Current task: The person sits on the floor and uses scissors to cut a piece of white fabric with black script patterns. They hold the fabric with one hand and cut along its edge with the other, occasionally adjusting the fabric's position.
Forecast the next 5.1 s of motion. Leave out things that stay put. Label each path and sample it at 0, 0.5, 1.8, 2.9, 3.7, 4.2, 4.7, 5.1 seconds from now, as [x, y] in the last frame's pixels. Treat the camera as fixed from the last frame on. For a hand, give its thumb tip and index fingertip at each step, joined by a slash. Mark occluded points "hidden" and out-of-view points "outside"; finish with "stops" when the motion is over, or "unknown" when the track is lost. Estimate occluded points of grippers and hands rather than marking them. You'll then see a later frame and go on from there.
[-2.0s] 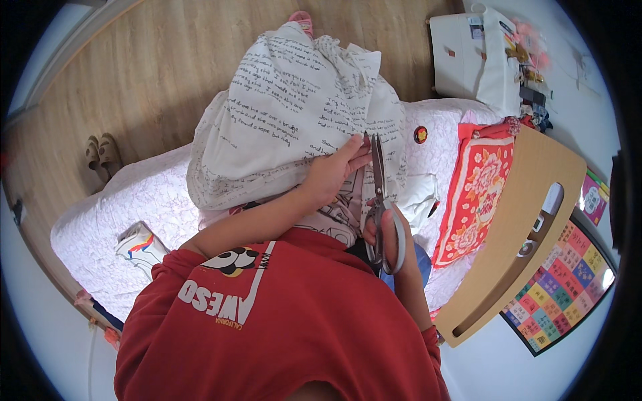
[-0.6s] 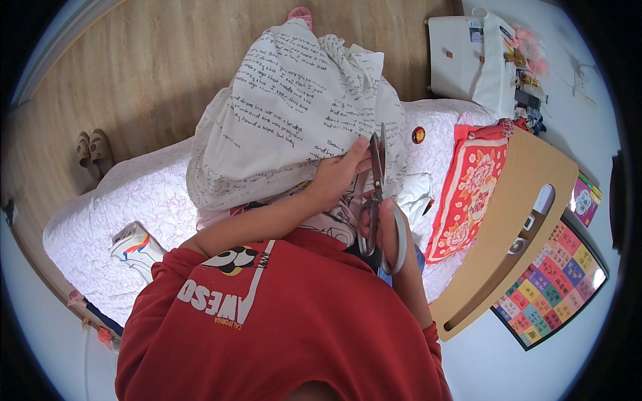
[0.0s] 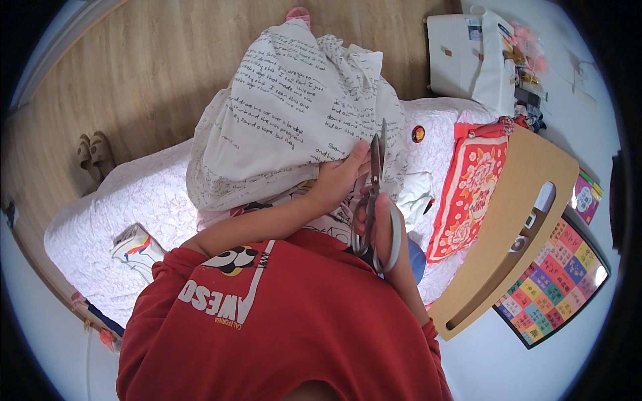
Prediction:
large gray-handled scissors: [376, 185] [378, 171] [377, 173] [376, 168] [377, 162] stops
left hand: [362, 141]/[375, 142] [361, 146]/[372, 158] [359, 148]/[376, 149] [358, 154]/[371, 159] [366, 158]/[372, 184] [366, 161]/[370, 186] [368, 162]/[374, 183] [369, 165]/[373, 190]
right hand: [382, 192]/[360, 198] [384, 175]/[363, 186] [387, 176]/[364, 195] [387, 172]/[360, 189] [389, 164]/[367, 188] [389, 163]/[367, 191] [392, 161]/[370, 193] [397, 160]/[372, 191]

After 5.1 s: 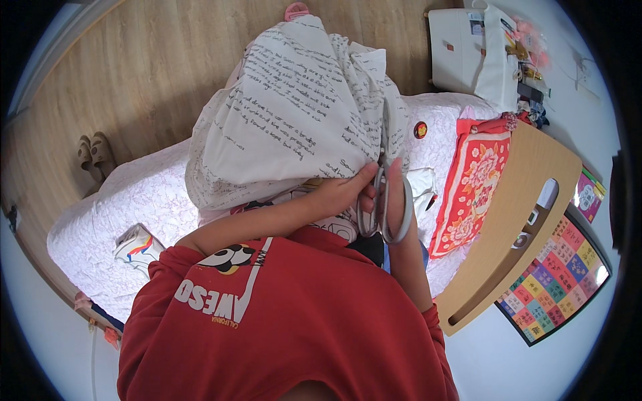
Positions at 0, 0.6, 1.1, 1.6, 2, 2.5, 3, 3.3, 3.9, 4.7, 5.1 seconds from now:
white fabric with black script: [299, 112] [298, 113] [298, 112] [297, 112] [300, 105] [310, 91] [318, 90] [323, 89] [323, 91] [326, 87] [332, 96]
large gray-handled scissors: [383, 159] [384, 158] [384, 159] [381, 162] [386, 193] [399, 153] [374, 171] [377, 166] [430, 174] [442, 179] [443, 183]
left hand: [371, 164]/[374, 188] [371, 165]/[375, 189] [371, 166]/[374, 190] [369, 165]/[376, 185] [339, 136]/[345, 128] [341, 107]/[347, 107] [345, 103]/[355, 106] [353, 103]/[364, 108] [331, 110]/[339, 107] [207, 135]/[204, 119] [323, 114]/[314, 115]
right hand: [399, 158]/[374, 189] [396, 158]/[372, 189] [396, 159]/[372, 191] [394, 162]/[366, 191] [383, 203]/[375, 198] [386, 164]/[383, 159] [374, 181]/[361, 188] [376, 173]/[361, 185] [413, 182]/[414, 173] [433, 179]/[440, 181] [407, 158]/[415, 148]

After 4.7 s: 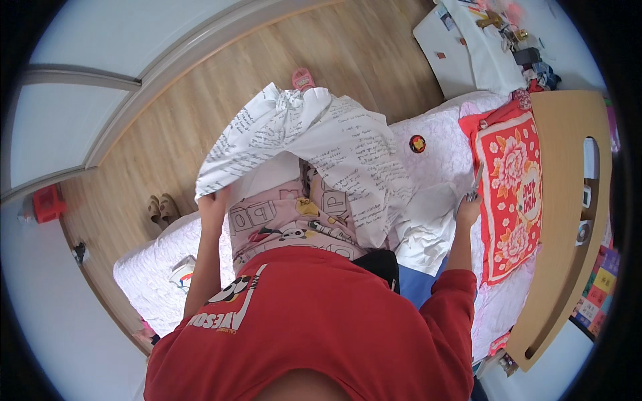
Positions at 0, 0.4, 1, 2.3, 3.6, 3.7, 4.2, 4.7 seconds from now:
white fabric with black script: [313, 132] [315, 138] [295, 157] [287, 196] [321, 159] [316, 178] [426, 245] [325, 175]
left hand: [228, 184]/[226, 173] [307, 154]/[309, 158] [198, 148]/[218, 127] [262, 170]/[272, 164] [233, 194]/[236, 141] [232, 201]/[236, 155] [323, 197]/[387, 141] [257, 134]/[257, 131]
right hand: [464, 194]/[473, 195] [408, 175]/[416, 163] [352, 95]/[358, 86] [344, 193]/[319, 201] [400, 208]/[381, 170] [396, 212]/[386, 169] [475, 314]/[466, 285] [322, 217]/[315, 209]

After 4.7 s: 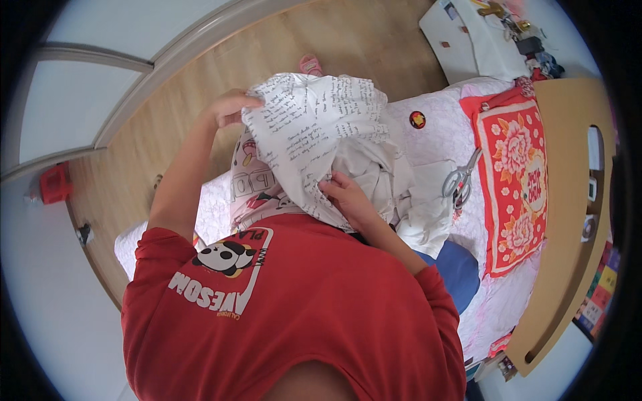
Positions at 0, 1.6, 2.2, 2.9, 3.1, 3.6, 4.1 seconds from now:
white fabric with black script: [326, 142] [336, 144] [339, 146] [342, 142] [343, 143] [337, 144] [334, 142]
large gray-handled scissors: [467, 171] hidden [467, 172] [506, 178] [489, 183] [456, 176] [420, 171]
left hand: [263, 102]/[263, 101] [316, 137]/[323, 138] [318, 138]/[321, 131] [318, 138]/[320, 132] [315, 140]/[319, 134] stops
right hand: [321, 181]/[315, 175] [450, 141]/[454, 137] [450, 177]/[471, 175] [498, 193]/[496, 188] [480, 187]/[487, 188] [448, 189]/[461, 179] [422, 182]/[401, 174]

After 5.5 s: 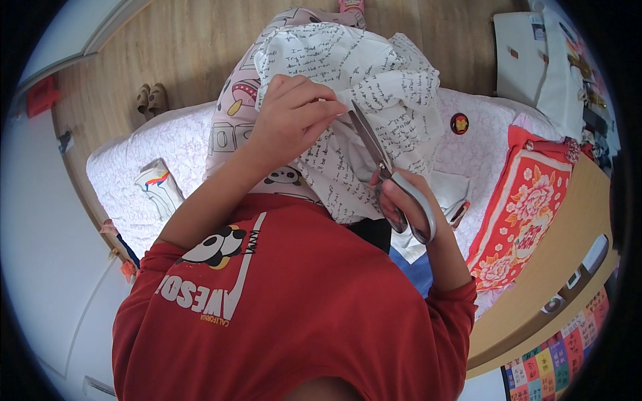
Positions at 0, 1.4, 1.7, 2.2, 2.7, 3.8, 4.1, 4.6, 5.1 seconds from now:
white fabric with black script: [351, 110] [353, 109] [353, 117] [354, 129] [352, 125] stops
large gray-handled scissors: [386, 170] [447, 77] [451, 97] [472, 185] [401, 219] [391, 204] [386, 199] stops
left hand: [330, 114]/[337, 112] [336, 119]/[341, 121] [348, 135]/[351, 137] [349, 149]/[358, 149] [350, 139]/[353, 140] [343, 137]/[343, 139] [340, 138]/[337, 140] stops
right hand: [384, 180]/[374, 188] [419, 87]/[435, 76] [420, 110]/[437, 97] [438, 198]/[450, 175] [393, 250]/[388, 225] [393, 232]/[379, 213] [388, 224]/[374, 204] [380, 221]/[375, 201] [381, 225]/[377, 202]

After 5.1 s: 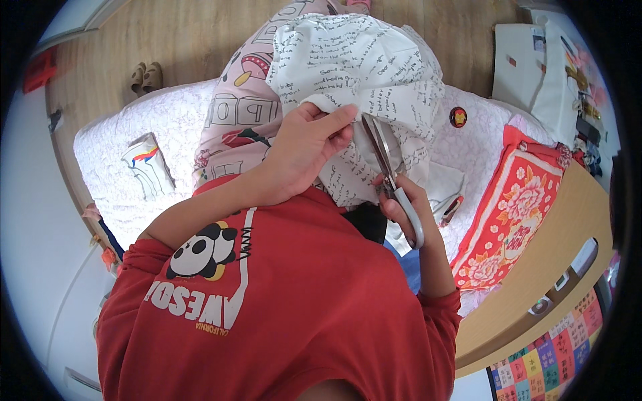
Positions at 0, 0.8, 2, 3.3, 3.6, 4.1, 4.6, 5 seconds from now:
white fabric with black script: [359, 97] [361, 100] [353, 101] [350, 97] [347, 98] stops
large gray-handled scissors: [390, 179] [384, 174] [392, 198] [382, 194] [380, 189] [380, 175] stops
left hand: [350, 108]/[346, 109] [351, 110]/[348, 113] [354, 123]/[358, 125] [346, 113]/[363, 99] [350, 118]/[363, 107] [356, 123]/[369, 112] [355, 126]/[372, 110] [356, 129]/[376, 108]
right hand: [384, 204]/[378, 184] [385, 192]/[367, 182] [380, 223]/[383, 208] [386, 208]/[367, 203] [379, 201]/[363, 194] [381, 183]/[362, 179] [388, 181]/[361, 184] [392, 180]/[361, 186]

